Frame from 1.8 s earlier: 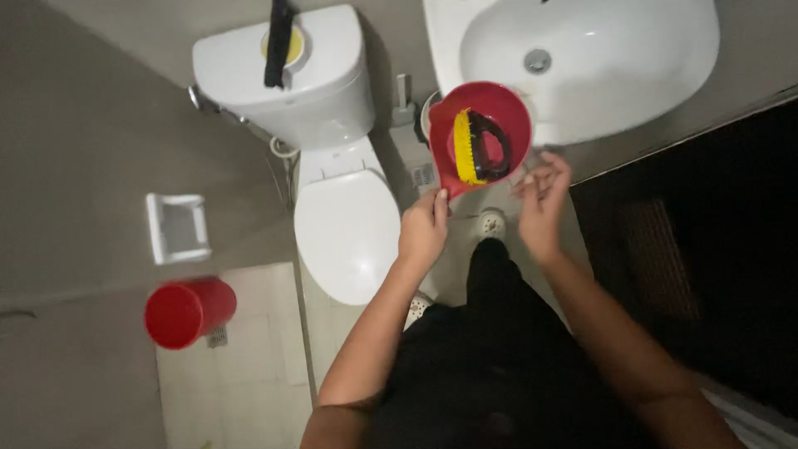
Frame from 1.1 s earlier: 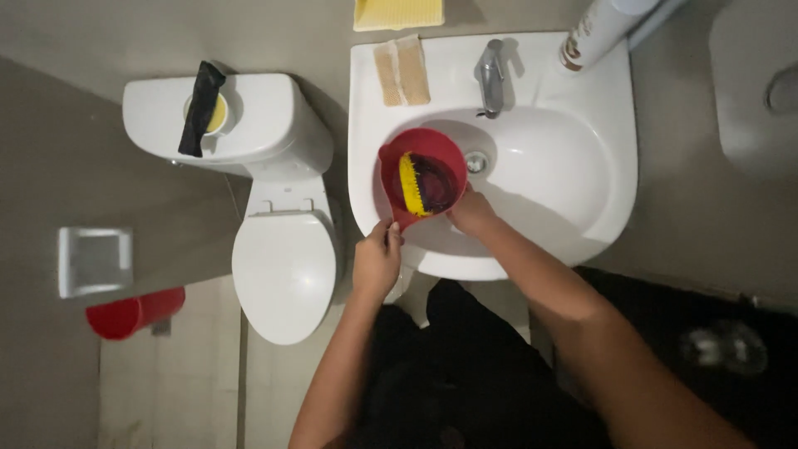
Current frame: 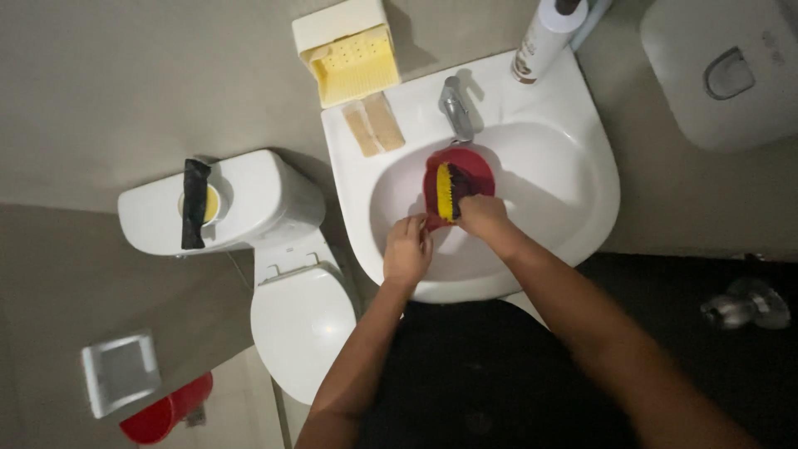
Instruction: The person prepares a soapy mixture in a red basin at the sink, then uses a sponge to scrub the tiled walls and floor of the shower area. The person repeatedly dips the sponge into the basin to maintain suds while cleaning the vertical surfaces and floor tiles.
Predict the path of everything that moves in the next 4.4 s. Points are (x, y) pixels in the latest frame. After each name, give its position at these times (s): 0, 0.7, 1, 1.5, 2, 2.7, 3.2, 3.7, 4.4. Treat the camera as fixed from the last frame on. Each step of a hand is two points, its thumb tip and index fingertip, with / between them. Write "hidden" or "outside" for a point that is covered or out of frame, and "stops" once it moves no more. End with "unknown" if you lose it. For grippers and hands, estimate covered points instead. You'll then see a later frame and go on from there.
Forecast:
red plastic dipper basin: (459, 185) (456, 190) (460, 190) (455, 187) (438, 177) (464, 172) stops
yellow and black scrub brush: (453, 191) (480, 161) (501, 147) (492, 90) (492, 79) stops
flat beige sponge cloth: (373, 125) (373, 125) (373, 125) (373, 125) (373, 125) (392, 137) (470, 158) (478, 179) (469, 172)
small white soap bar: hidden hidden (526, 189) (511, 175) (495, 161) (469, 172) (451, 179) (472, 181) (464, 166)
left hand: (426, 234)/(424, 217) (431, 229)/(427, 209) (436, 229)/(428, 208) (431, 229)/(427, 209) (429, 209)/(429, 194) (404, 172)/(407, 167) (440, 165)/(464, 156) (459, 168)/(473, 161) (449, 154)/(466, 146)
right hand: (455, 216)/(462, 207) (491, 185)/(493, 183) (508, 185)/(514, 178) (517, 126)/(519, 111) (483, 155)/(478, 142) (417, 161)/(404, 147) (445, 187)/(438, 161) (473, 107)/(480, 105) (469, 109)/(474, 110)

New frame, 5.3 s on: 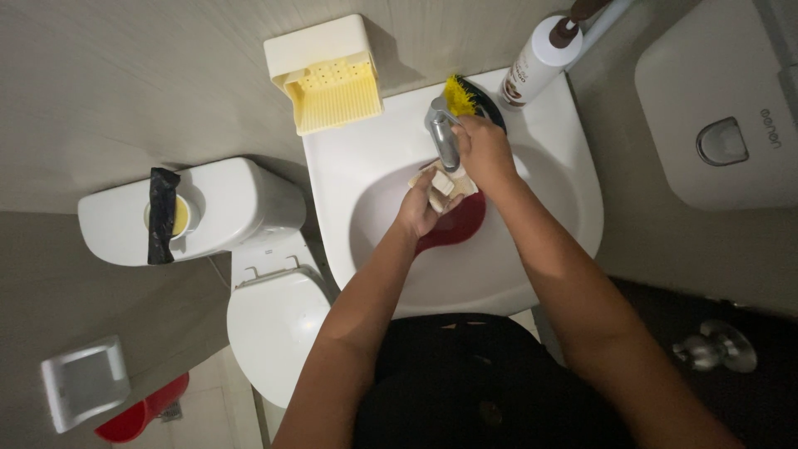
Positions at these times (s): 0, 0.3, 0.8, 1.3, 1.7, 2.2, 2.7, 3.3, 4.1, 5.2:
red plastic dipper basin: (455, 217) (455, 217) (455, 217) (455, 217) (455, 217) (455, 217) (438, 210) (441, 210) (439, 216) (434, 220)
flat beige sponge cloth: (450, 187) (452, 187) (458, 184) (444, 191) (447, 201) (452, 212) (467, 201) (469, 205) (462, 204) (461, 208)
chrome faucet lever: (445, 116) (462, 126) stops
left hand: (431, 169)/(444, 162) (433, 170)/(449, 166) (433, 178)/(459, 175) (436, 191)/(459, 188) (443, 193)/(460, 180) (453, 206)/(454, 209) (434, 246)/(431, 219) (413, 240)/(429, 219) (404, 243)/(424, 223) (410, 243)/(427, 226)
right hand: (457, 128)/(460, 127) (476, 154)/(484, 137) (447, 194)/(439, 172) (440, 189)/(431, 169) (444, 184)/(440, 163) (451, 181)/(441, 185) (470, 175)/(462, 178) (465, 180)/(471, 182) (461, 181)/(457, 189) (467, 212)/(457, 199)

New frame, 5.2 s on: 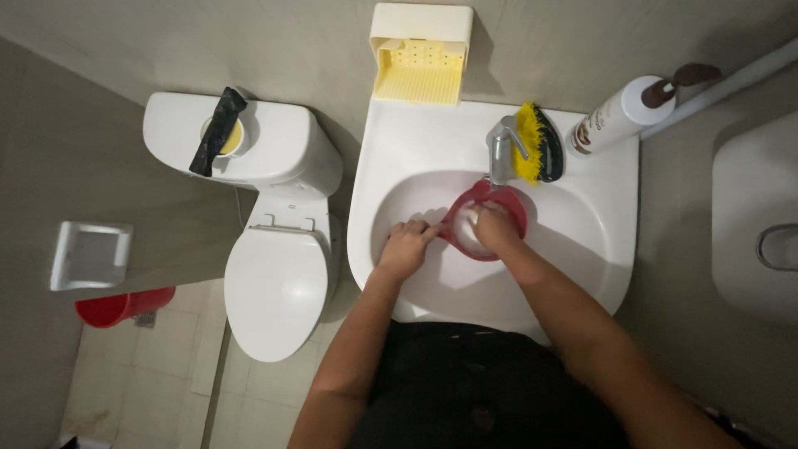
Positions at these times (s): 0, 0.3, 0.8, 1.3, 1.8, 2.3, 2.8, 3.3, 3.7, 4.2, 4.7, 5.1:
flat beige sponge cloth: (475, 217) (464, 227) (482, 220) (475, 214) (475, 219) (479, 214) (486, 212) (468, 226) (480, 207) (478, 201) stops
right hand: (478, 223)/(471, 208) (469, 235)/(465, 200) (477, 219)/(481, 199) (478, 214)/(481, 200) (472, 224)/(476, 202) (471, 207)/(480, 206) (481, 213)/(485, 214) (480, 233)/(470, 205) (478, 224)/(481, 203) (475, 209)/(476, 205) (473, 203)/(485, 194) (471, 199)/(471, 197)

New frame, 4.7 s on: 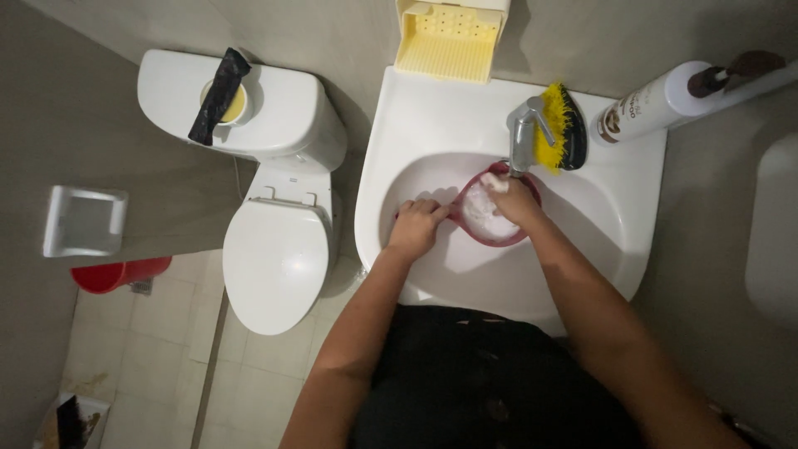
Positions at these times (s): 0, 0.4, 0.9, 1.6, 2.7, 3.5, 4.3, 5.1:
red plastic dipper basin: (499, 205) (496, 207) (497, 205) (494, 202) (497, 217) (497, 217) (511, 197) (480, 182)
flat beige sponge cloth: (494, 183) (491, 184) (489, 182) (486, 179) hidden (484, 204) (494, 203) (416, 109)
chrome faucet lever: (542, 123) (542, 123) (542, 123) (542, 123) (533, 129) (516, 117) stops
left hand: (432, 220)/(449, 212) (434, 221)/(448, 214) (431, 218)/(448, 211) (431, 217)/(447, 211) (546, 155)/(550, 140) (444, 195)/(460, 171) (421, 238)/(430, 229) (409, 235)/(414, 232)
right hand: (488, 188)/(500, 178) (486, 184)/(486, 181) (478, 221)/(468, 190) (480, 182)/(481, 180) (483, 195)/(480, 195) (483, 206)/(482, 203) (493, 210)/(489, 190) (399, 122)/(413, 95)

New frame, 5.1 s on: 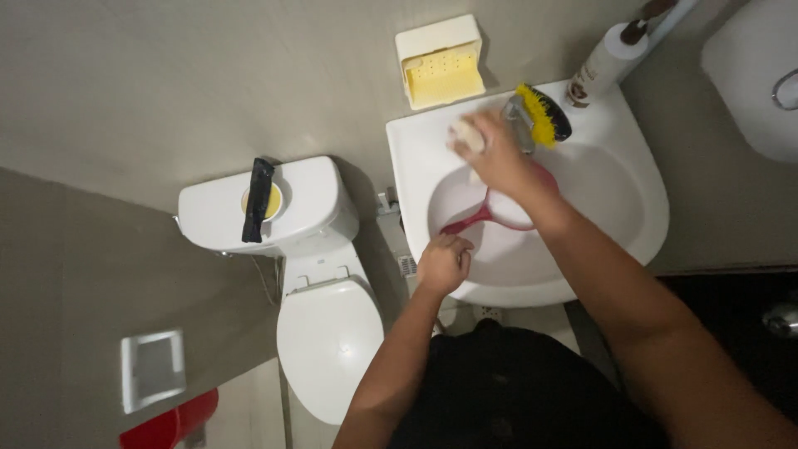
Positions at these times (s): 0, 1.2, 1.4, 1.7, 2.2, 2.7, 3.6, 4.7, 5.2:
red plastic dipper basin: (520, 196) (535, 212) (533, 227) (530, 242) (532, 257) (517, 282) (640, 348) (594, 350) (517, 376)
flat beige sponge cloth: (466, 136) (527, 252) (528, 269) (530, 287) (548, 285) (517, 313) (641, 386) (604, 375) (518, 401)
black door with metal knob: (736, 343) (736, 343) (736, 343) (736, 343) (736, 343) (736, 343) (736, 343) outside outside
left hand: (464, 253)/(468, 251) (468, 257)/(471, 240) (491, 259)/(484, 222) (518, 279)/(499, 279) (495, 279)/(492, 287) (482, 320)/(474, 325) (594, 366)/(578, 362) (561, 383)/(546, 388) (479, 411)/(471, 413)
right hand: (453, 149)/(463, 125) (529, 261)/(525, 235) (530, 278)/(524, 254) (527, 295)/(524, 272) (535, 293)/(530, 280) (513, 329)/(513, 295) (768, 356)/(795, 346) (770, 338)/(782, 332) (688, 392)/(698, 384)

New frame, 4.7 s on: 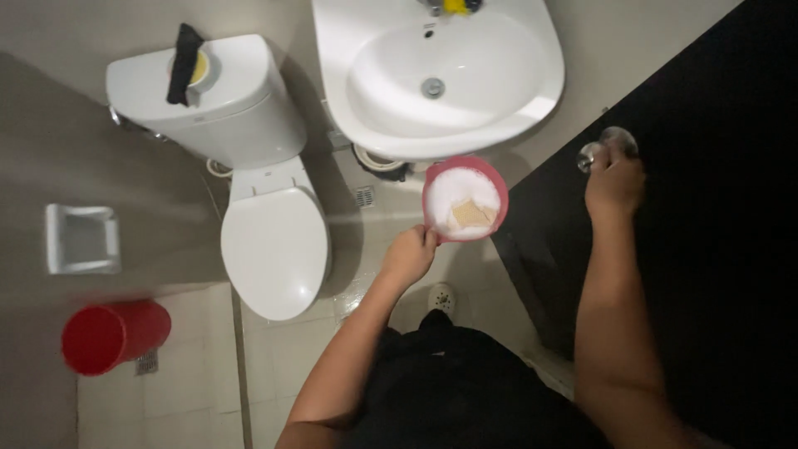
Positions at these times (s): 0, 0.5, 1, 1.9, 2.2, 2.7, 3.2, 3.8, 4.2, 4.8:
red plastic dipper basin: (465, 200) (389, 235) (333, 261) (228, 285) (239, 268) (207, 280) (144, 297) (102, 233) (91, 208) (78, 212)
flat beige sponge cloth: (471, 215) (392, 249) (336, 276) (275, 272) (257, 271) (218, 289) (158, 291) (93, 216) (51, 138) outside
black door with metal knob: (704, 224) (635, 258) (609, 270) (491, 247) stops
left hand: (434, 229)/(428, 242) (358, 264)/(359, 274) (300, 291)/(307, 297) (212, 331)/(224, 335) (225, 312)/(238, 319) (194, 326)/(206, 331) (120, 341)/(132, 347) (79, 274)/(97, 284) (77, 249)/(93, 261) (55, 252)/(76, 264)
right hand: (602, 149)/(614, 143) (528, 201)/(539, 195) (458, 244)/(486, 236) (282, 283)/(270, 273) (271, 288)/(251, 257) (228, 295)/(209, 273) (157, 309)/(160, 284) (102, 221)/(99, 190) (49, 137)/(55, 123) outside

